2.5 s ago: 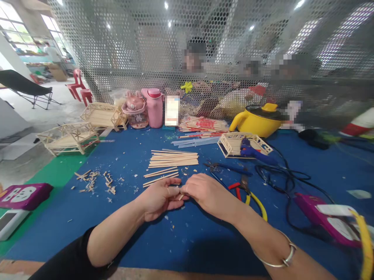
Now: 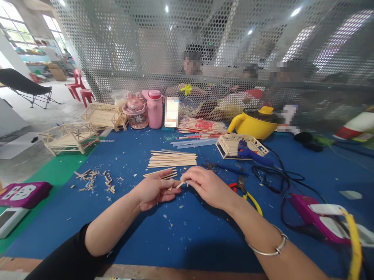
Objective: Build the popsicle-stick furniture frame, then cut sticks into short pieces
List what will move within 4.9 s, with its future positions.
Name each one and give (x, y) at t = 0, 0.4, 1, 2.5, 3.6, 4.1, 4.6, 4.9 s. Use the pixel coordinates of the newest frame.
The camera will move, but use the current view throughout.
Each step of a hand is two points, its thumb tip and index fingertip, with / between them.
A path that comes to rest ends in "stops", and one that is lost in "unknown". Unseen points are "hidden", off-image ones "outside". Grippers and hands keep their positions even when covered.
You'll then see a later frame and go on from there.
bunch of short wooden stick pieces: (178, 186) (179, 193) (179, 179) (178, 179) (188, 184) (179, 185) (173, 175) (174, 175)
blue-handled cutting pliers: (221, 167) (221, 167) (221, 167) (221, 167) (221, 167) (221, 167) (213, 173) (213, 162)
left hand: (178, 180)/(173, 170) (185, 188)/(179, 176) (182, 177)/(172, 162) (183, 181)/(173, 157) (189, 182)/(193, 185) (189, 186)/(189, 192) (181, 178)/(180, 183) (181, 178)/(182, 182)
right hand: (187, 180)/(182, 183) (185, 185)/(180, 191) (182, 190)/(180, 167) (191, 181)/(182, 166) (189, 178)/(188, 181) (183, 179)/(181, 180) (215, 185)/(214, 163) (213, 170)/(202, 153)

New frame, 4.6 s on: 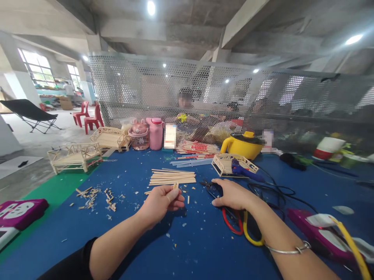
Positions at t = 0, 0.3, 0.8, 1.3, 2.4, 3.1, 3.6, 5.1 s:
blue-handled cutting pliers: (212, 189) (210, 174) (193, 187) (193, 192) (191, 195) (192, 197) (195, 198) (196, 175)
left hand: (183, 188)/(182, 195) (184, 187)/(184, 195) (184, 186)/(183, 194) (185, 189)/(182, 200) (181, 188)/(184, 192) (183, 192)/(183, 205) (186, 195)/(184, 208) (179, 182)/(177, 195)
right hand: (215, 200)/(212, 180) (210, 182)/(200, 168) (212, 203)/(190, 180) (212, 206)/(189, 184) (199, 203)/(185, 193) (203, 206)/(189, 206) (208, 211)/(193, 208) (207, 186)/(202, 179)

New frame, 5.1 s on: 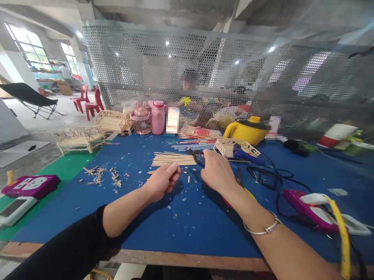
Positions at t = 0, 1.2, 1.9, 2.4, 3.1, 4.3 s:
bunch of short wooden stick pieces: (177, 166) (176, 176) (179, 180) (183, 175) (183, 174) (186, 173)
blue-handled cutting pliers: (198, 157) (224, 171) stops
left hand: (181, 161)/(180, 174) (165, 161)/(182, 170) (174, 164)/(189, 173) (187, 173)/(188, 162) (190, 174)/(190, 161) (189, 170)/(195, 176)
right hand: (208, 167)/(204, 161) (176, 186)/(173, 187) (186, 170)/(183, 163) (182, 181)/(181, 171) (179, 186)/(178, 167) (183, 177)/(182, 165)

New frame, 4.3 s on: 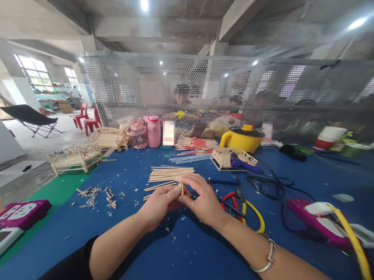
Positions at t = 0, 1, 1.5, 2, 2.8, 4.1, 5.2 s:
scissors with red and yellow handles: (241, 202) (241, 202) (241, 202) (241, 202) (241, 202) (237, 205) (222, 206)
left hand: (184, 186)/(191, 192) (184, 187)/(187, 192) (188, 194)/(187, 204) (187, 197)/(187, 205) (189, 203)/(190, 206) (186, 193)/(185, 199) (186, 195)/(187, 200)
right hand: (178, 193)/(177, 180) (183, 189)/(182, 177) (182, 192)/(178, 192) (181, 192)/(178, 194) (182, 190)/(186, 194) (230, 207)/(241, 209) (209, 217)/(207, 195)

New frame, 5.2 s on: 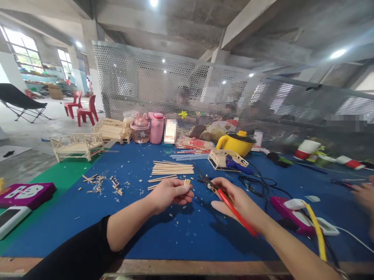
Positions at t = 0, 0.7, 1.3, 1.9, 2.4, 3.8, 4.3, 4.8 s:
bunch of short wooden stick pieces: (187, 183) (184, 179) (182, 176) (178, 176) (178, 185) (194, 188) stops
scissors with red and yellow handles: (222, 195) (202, 187) (201, 180) (201, 183) (204, 176) (209, 173) (208, 176) (208, 176)
left hand: (194, 185)/(192, 190) (189, 184)/(189, 185) (188, 179)/(186, 183) (184, 177)/(183, 182) (179, 185)/(176, 192) (196, 201)/(196, 199) (196, 196)/(194, 202) (194, 197)/(192, 191)
right hand: (212, 203)/(210, 187) (198, 208)/(191, 182) (196, 189)/(191, 176) (195, 193)/(191, 178) (195, 182)/(195, 173) (196, 182)/(196, 173) (197, 188)/(194, 176) (197, 186)/(196, 176)

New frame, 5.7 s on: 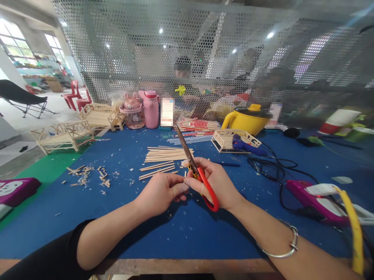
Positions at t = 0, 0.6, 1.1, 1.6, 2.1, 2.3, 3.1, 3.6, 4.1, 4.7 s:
bunch of short wooden stick pieces: (186, 178) (179, 166) (177, 166) (178, 166) (174, 167) (175, 167) (176, 164) (179, 168) stops
scissors with red and yellow handles: (198, 171) (205, 158) (196, 173) (196, 177) (196, 178) (196, 178) (199, 166) (199, 171) (197, 174) (196, 175)
left hand: (190, 185)/(192, 191) (183, 168)/(184, 175) (182, 166)/(182, 171) (178, 170)/(184, 172) (174, 172)/(177, 180) (175, 171)/(177, 180) (181, 165)/(182, 172) (184, 169)/(184, 177) (180, 170)/(186, 171) (178, 173)/(185, 175)
right hand: (186, 181)/(184, 165) (196, 161)/(193, 157) (186, 189)/(186, 165) (186, 195)/(183, 169) (187, 184)/(189, 176) (187, 183)/(188, 175) (189, 174)/(196, 177) (198, 180)/(192, 173) (201, 180)/(193, 168) (197, 180)/(191, 169)

